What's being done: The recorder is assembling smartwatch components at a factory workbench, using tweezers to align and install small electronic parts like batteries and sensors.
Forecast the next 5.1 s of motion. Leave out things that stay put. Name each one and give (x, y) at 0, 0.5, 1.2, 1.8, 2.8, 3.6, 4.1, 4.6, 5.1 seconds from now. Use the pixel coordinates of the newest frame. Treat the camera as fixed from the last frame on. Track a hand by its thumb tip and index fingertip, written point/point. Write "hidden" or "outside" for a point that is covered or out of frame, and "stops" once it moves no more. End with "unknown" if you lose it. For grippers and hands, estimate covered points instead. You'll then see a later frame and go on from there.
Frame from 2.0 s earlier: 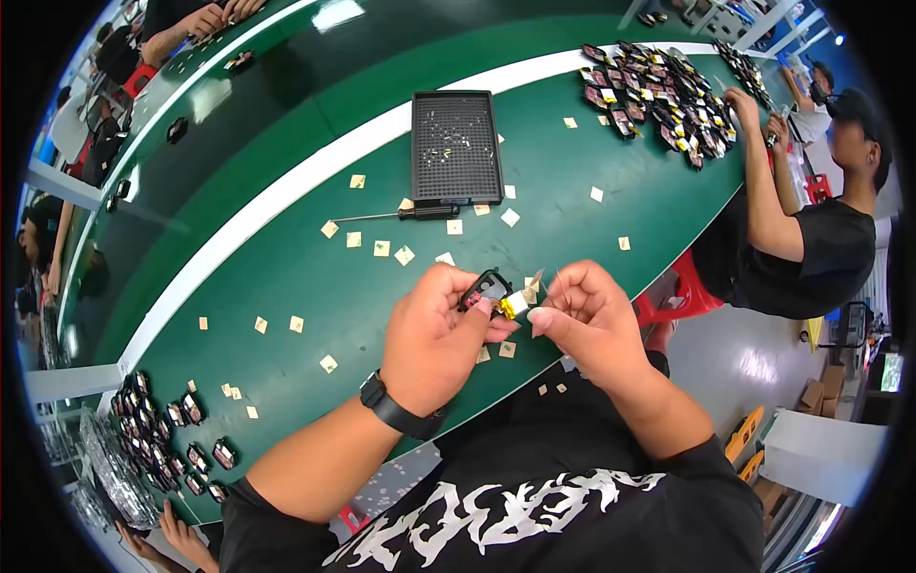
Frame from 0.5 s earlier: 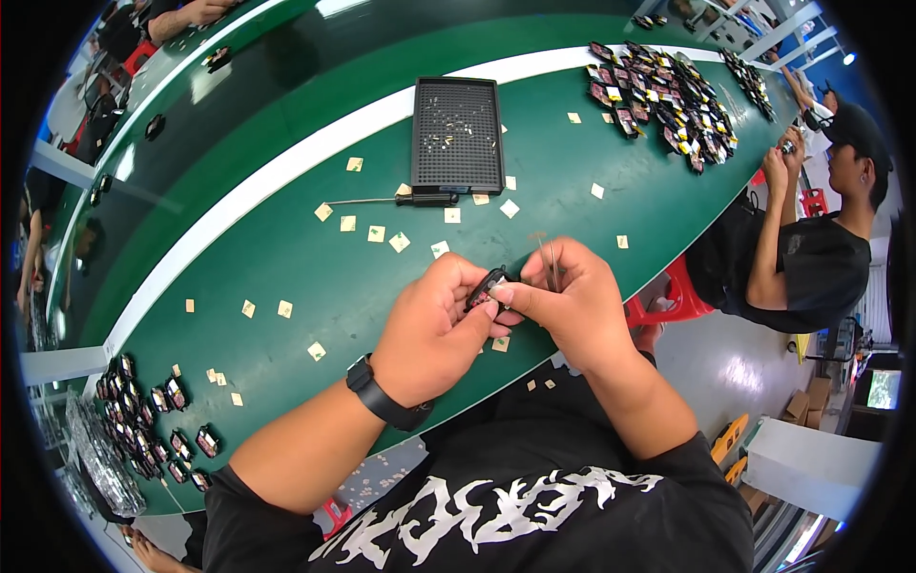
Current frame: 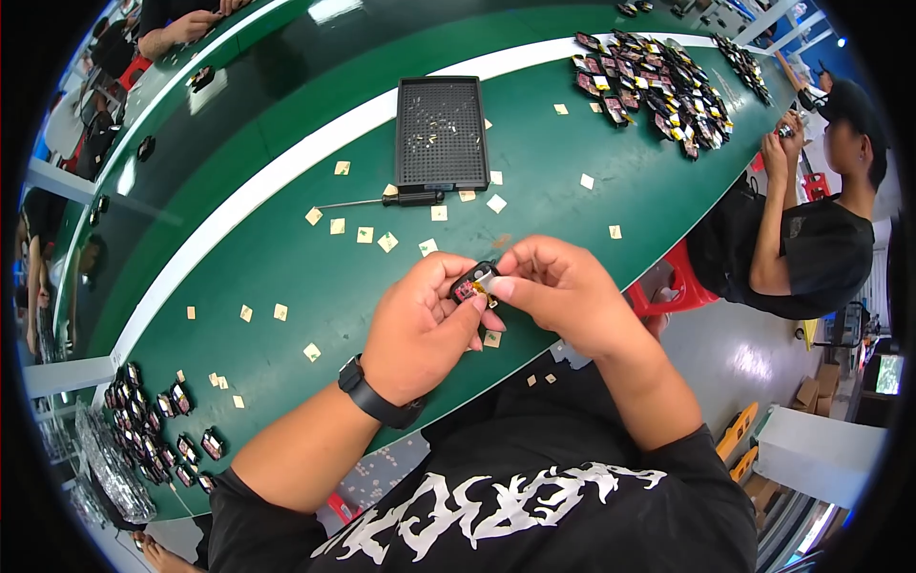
black smartwatch case with red circuit board: (474, 282) (485, 293) (485, 295) (500, 304) (206, 466) (187, 481) (178, 489) stops
black smartwatch case with red circuit board: hidden hidden hidden hidden hidden (624, 113) (457, 267) (427, 257) (431, 251)
metal tweezers: hidden hidden (572, 327) hidden hidden hidden (508, 317) (505, 310) (503, 303)
left hand: (482, 302)/(483, 277) (472, 312)/(494, 271) (459, 332)/(499, 280) (479, 327)/(513, 290) (211, 444)/(201, 442) (174, 486)/(173, 492) (457, 291)/(458, 226) (429, 268)/(438, 229) (429, 266)/(442, 229)
right hand: (501, 283)/(501, 278) (635, 215)/(639, 233) (553, 328)/(556, 301) (504, 342)/(516, 336) (617, 107)/(636, 113) (617, 126)/(629, 106) (492, 294)/(504, 268) (492, 274)/(510, 279) (476, 284)/(489, 277)

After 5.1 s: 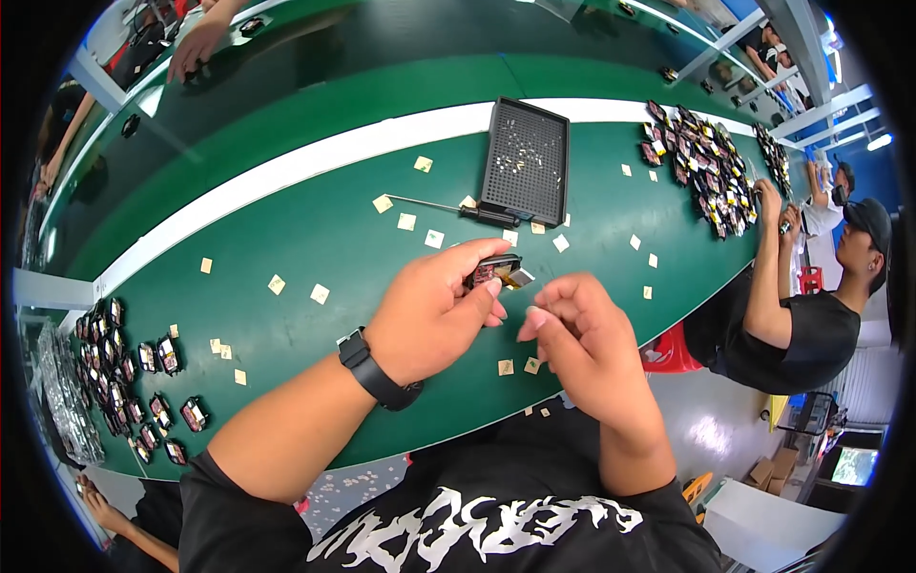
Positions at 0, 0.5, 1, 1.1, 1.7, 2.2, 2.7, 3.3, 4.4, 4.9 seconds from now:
metal tweezers: (555, 335) (552, 329) (550, 365) (552, 355) (561, 297) (566, 296) (570, 285) hidden (557, 360) (556, 365)
left hand: (493, 285)/(508, 253) (488, 284)/(511, 261) (491, 278)/(510, 264) (492, 279)/(511, 264) (495, 290)/(506, 279) (495, 291)/(513, 262) (504, 297)/(524, 266) (494, 286)/(506, 260) (471, 307)/(511, 261) (468, 294)/(500, 252)
right hand: (535, 312)/(546, 308) (517, 298)/(541, 308) (525, 311)/(558, 323) (535, 310)/(565, 318) (520, 291)/(519, 287) (522, 288)/(518, 286) (519, 279)/(530, 277) (582, 281)/(560, 272) (533, 366)/(577, 349) (530, 385)/(576, 357)

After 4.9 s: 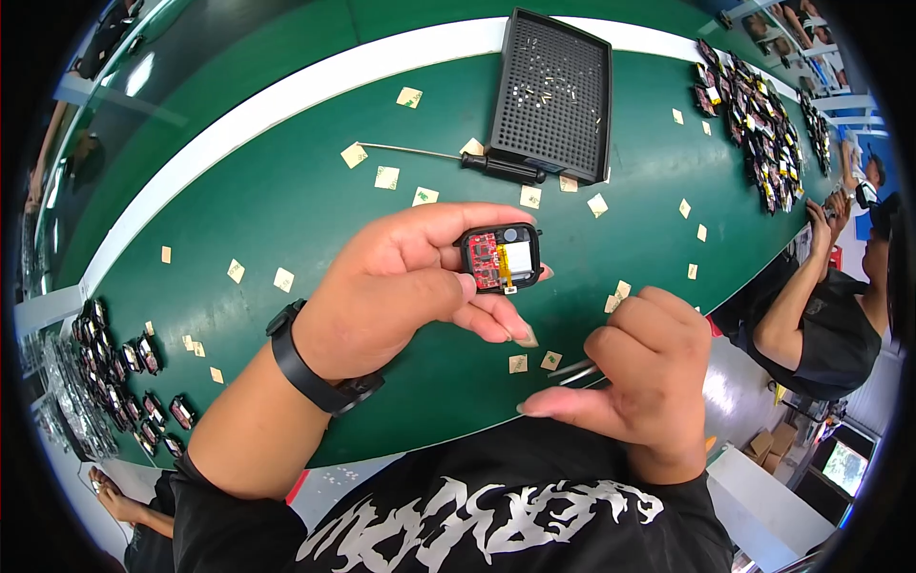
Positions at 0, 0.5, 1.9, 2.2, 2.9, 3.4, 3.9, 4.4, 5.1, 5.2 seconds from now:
black smartwatch case with red circuit board: (501, 256) (505, 266) (508, 287) (507, 288) (515, 267) (516, 279) (515, 295) (468, 270) (312, 328) (251, 364)
metal tweezers: (580, 371) (551, 315) (536, 331) (532, 338) (572, 331) (535, 320) (527, 326) (592, 321) hidden hidden
left hand: (468, 283)/(516, 217) (478, 284)/(526, 228) (500, 278)/(533, 247) (500, 284)/(535, 251) (505, 284)/(537, 235) (471, 306)/(537, 244) (461, 313)/(540, 254) (481, 291)/(510, 240) (303, 370)/(301, 338) (246, 393)/(239, 371)
right hand: (545, 393)/(606, 363) (574, 344)/(578, 307) (564, 347)/(563, 326) (563, 355)/(561, 334) (598, 365)/(603, 333) (568, 355)/(565, 316) (558, 349)/(557, 327) (625, 333)/(633, 309) (724, 101)/(729, 73) (722, 99)/(725, 70)

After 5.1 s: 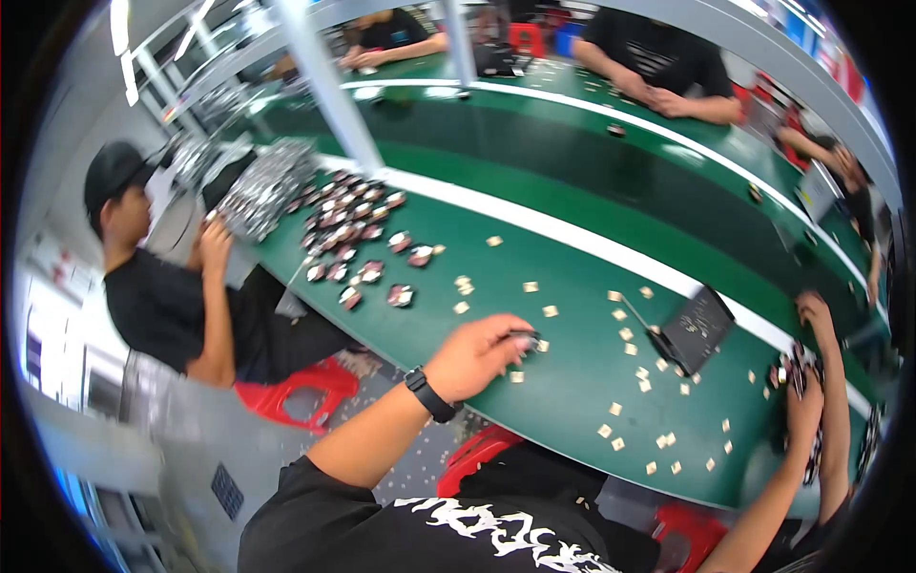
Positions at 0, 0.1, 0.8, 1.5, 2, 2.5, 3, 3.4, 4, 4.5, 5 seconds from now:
black smartwatch case with red circuit board: (522, 342) (469, 325) (351, 239) (368, 255) stops
black smartwatch case with red circuit board: hidden hidden hidden (761, 481) (661, 440) (678, 400) (677, 385) (680, 385) (685, 384) hidden hidden
metal tweezers: hidden hidden hidden hidden hidden hidden hidden hidden hidden (415, 249) (363, 244)
left hand: (515, 347)/(525, 337) (467, 329)/(473, 319) (367, 240)/(350, 237) outside/(776, 471) (662, 434)/(684, 411) (668, 408)/(687, 395) (668, 383)/(676, 373) (669, 384)/(676, 370) (675, 383)/(686, 373) (670, 354)/(677, 344) (613, 310)/(621, 295)
right hand: (794, 388)/(808, 368) (794, 387)/(807, 366) (796, 413)/(815, 396) (745, 489)/(776, 469) (655, 455)/(685, 430) (698, 442)/(716, 420) (709, 410)/(703, 412) (692, 409)/(688, 413) (691, 408)/(691, 418) (406, 263)/(414, 248) (377, 250)/(378, 243)

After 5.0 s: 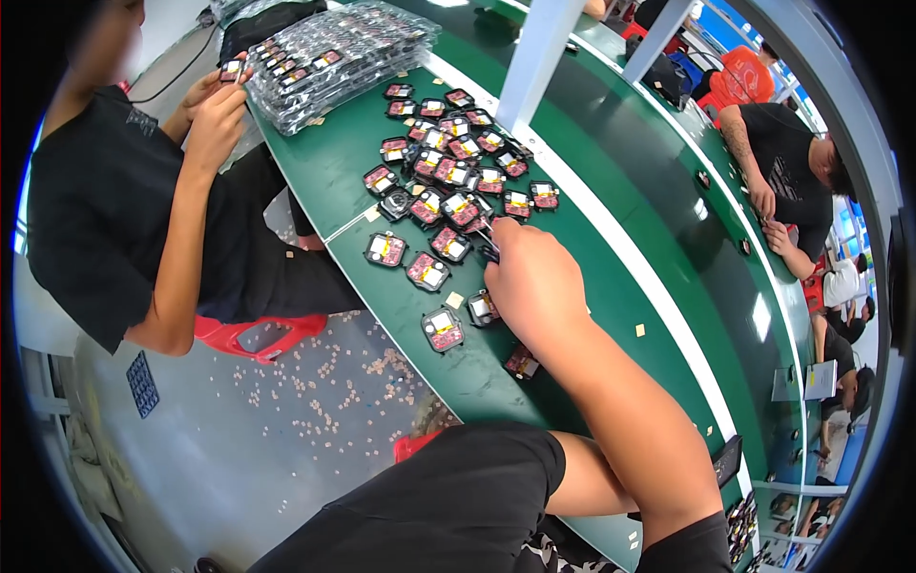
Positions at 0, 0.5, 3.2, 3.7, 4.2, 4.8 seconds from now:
black smartwatch case with red circuit board: (492, 251) (717, 505) (666, 529) (686, 502) (495, 281) (501, 278)
metal tweezers: (490, 241) hidden (683, 552) hidden hidden hidden
left hand: (690, 442)/(701, 432) (689, 518)/(688, 524) (666, 531)/(662, 533) (684, 509)/(671, 510) (498, 294)/(479, 306) (624, 351)/(604, 343)
right hand: (509, 265)/(513, 253) (707, 522)/(718, 517) (679, 532)/(669, 529) (669, 551)/(671, 537) (660, 552)/(657, 547) (650, 568)/(647, 563)

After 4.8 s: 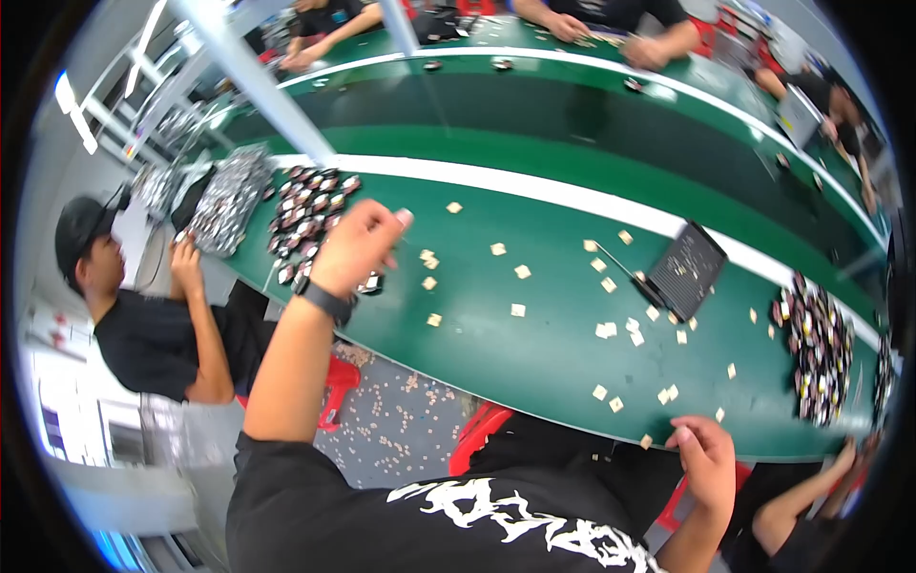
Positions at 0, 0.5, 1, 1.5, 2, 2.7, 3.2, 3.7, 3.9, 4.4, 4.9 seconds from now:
metal tweezers: hidden (665, 375) (631, 386) (641, 371) hidden hidden (642, 373) (642, 375) (638, 368) (658, 360) (653, 352)
left hand: (399, 232)/(389, 238) (611, 359)/(638, 334) (601, 350)/(633, 323) (598, 356)/(638, 328) (605, 353)/(638, 335) (606, 358)/(640, 344) (606, 354)/(636, 342) (604, 356)/(634, 344) (603, 358)/(635, 341) (602, 357)/(636, 340) (610, 354)/(641, 335)
right hand: (680, 428)/(676, 423) (664, 398)/(674, 386) (615, 378)/(624, 382) (622, 370)/(633, 373) (632, 375)/(646, 376) (624, 386)/(636, 387) (616, 375)/(620, 371) (620, 366)/(623, 360) (619, 361)/(626, 353) (618, 354)/(632, 356) (624, 346)/(631, 345)

